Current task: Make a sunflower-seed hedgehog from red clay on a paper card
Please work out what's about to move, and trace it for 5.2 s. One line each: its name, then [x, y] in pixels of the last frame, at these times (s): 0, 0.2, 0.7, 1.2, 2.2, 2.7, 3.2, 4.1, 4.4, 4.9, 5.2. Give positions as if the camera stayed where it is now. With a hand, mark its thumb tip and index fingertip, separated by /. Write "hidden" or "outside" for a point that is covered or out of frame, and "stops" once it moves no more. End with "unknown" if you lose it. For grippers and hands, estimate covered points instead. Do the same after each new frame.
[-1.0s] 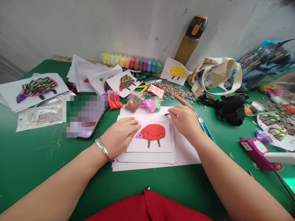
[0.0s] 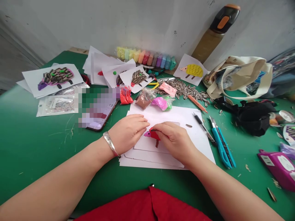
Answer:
striped sunflower seed: [189, 126] [189, 126] [189, 126] [189, 126] [189, 126] [189, 126] [189, 126] [186, 122] [158, 132] [154, 132] [154, 132]
left hand: [146, 127]/[151, 126] [147, 128]/[151, 127] [144, 132]/[149, 134] [145, 133]/[149, 135] [146, 134]/[150, 135] [148, 136]/[152, 135] [148, 136]/[152, 134] [148, 136]/[151, 133] stops
right hand: [159, 130]/[152, 132] [157, 130]/[151, 133] [157, 130]/[150, 133] [158, 130]/[152, 134] [157, 130]/[151, 134] [160, 129]/[155, 132] [158, 128]/[153, 132] [187, 125]/[183, 125] [163, 132]/[154, 133] [160, 132]/[152, 134] [161, 132]/[153, 133]

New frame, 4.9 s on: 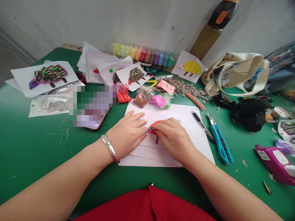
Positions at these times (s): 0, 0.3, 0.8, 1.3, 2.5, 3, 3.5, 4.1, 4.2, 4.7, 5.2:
striped sunflower seed: hidden hidden hidden hidden hidden hidden hidden [181, 113] [178, 112] [159, 123] [156, 123]
right hand: [159, 130]/[151, 132] [160, 131]/[152, 132] [159, 131]/[152, 133] [158, 131]/[151, 133] [170, 123]/[167, 127] [190, 104]/[185, 109] [179, 94]/[174, 95] [190, 107]/[183, 105] [182, 113]/[176, 111] [165, 124]/[158, 126] [161, 121]/[156, 123]

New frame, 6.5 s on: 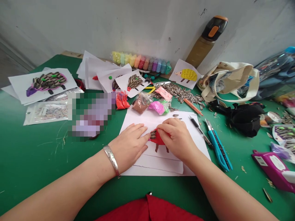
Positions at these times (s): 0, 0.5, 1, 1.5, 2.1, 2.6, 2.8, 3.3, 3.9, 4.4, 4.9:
striped sunflower seed: [180, 118] [180, 118] [179, 119] [179, 119] [160, 132] [157, 132] stops
striped sunflower seed: [176, 115] [176, 115] [176, 115] [176, 115] [176, 115] [176, 115] [176, 115] [176, 115] [176, 115] [176, 115] [169, 128]
right hand: [160, 129]/[156, 132] [160, 132]/[156, 136] [184, 120]/[178, 119] [183, 120]/[177, 120] [165, 132]/[158, 134] [160, 131]/[156, 133] [159, 132]/[155, 135] [159, 133]/[157, 134] [162, 131]/[159, 134] [179, 118]/[173, 118] [173, 127]/[169, 126]

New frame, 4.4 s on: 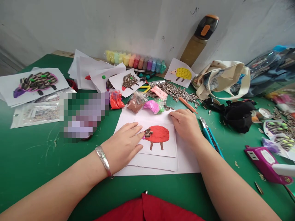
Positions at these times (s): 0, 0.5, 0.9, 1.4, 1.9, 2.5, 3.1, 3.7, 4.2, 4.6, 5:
striped sunflower seed: [171, 114] [163, 127] [150, 135] [150, 135] [150, 135] [150, 135] [149, 136] [149, 136] [149, 136] hidden hidden
striped sunflower seed: hidden hidden hidden hidden hidden hidden hidden [168, 108] [152, 141] [149, 140] [148, 139]
left hand: [142, 143]/[145, 133] [142, 142]/[146, 135] [142, 142]/[146, 136] [143, 143]/[147, 136] [142, 144]/[147, 136] [142, 144]/[147, 136] [142, 144]/[146, 136] [142, 146]/[146, 135] [142, 145]/[146, 136] [143, 144]/[146, 140] [144, 145]/[146, 142]
right hand: [174, 116]/[168, 117] [168, 126]/[163, 125] [155, 134]/[147, 135] [154, 134]/[151, 137] [154, 135]/[152, 140] [153, 135]/[153, 138] [169, 121]/[164, 122] [174, 110]/[169, 112] [156, 141]/[149, 140] [155, 140]/[149, 139] [155, 140]/[149, 145]

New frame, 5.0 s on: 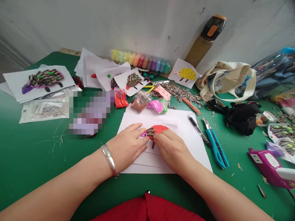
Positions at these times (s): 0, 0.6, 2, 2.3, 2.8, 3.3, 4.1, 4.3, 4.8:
striped sunflower seed: hidden hidden hidden hidden hidden hidden [171, 107] [170, 107] [160, 127]
left hand: [147, 144]/[150, 141] [147, 145]/[150, 141] [146, 146]/[149, 143] [147, 144]/[148, 140] [146, 145]/[149, 141] [146, 144]/[147, 142] [145, 136]/[147, 136] [145, 137]/[147, 137] [145, 138]/[150, 131]
right hand: [159, 139]/[153, 144] [160, 139]/[156, 141] [158, 139]/[154, 141] [158, 139]/[153, 141] [159, 140]/[156, 141] [156, 143]/[148, 139] [179, 106]/[176, 111] [176, 107]/[173, 111] [164, 127]/[160, 129]

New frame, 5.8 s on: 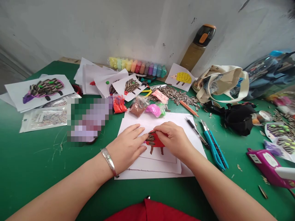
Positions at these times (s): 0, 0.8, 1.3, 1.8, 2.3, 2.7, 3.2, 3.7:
pink clay packet: [160, 96] [160, 96] [160, 96] [160, 96] [160, 96] [160, 96] [155, 90] [147, 96]
right hand: [160, 132]/[152, 133] [159, 131]/[154, 135] [157, 131]/[152, 134] [159, 131]/[155, 135] [170, 127]/[166, 130] [175, 103]/[171, 107] [160, 92]/[159, 96] [168, 97]/[161, 94]

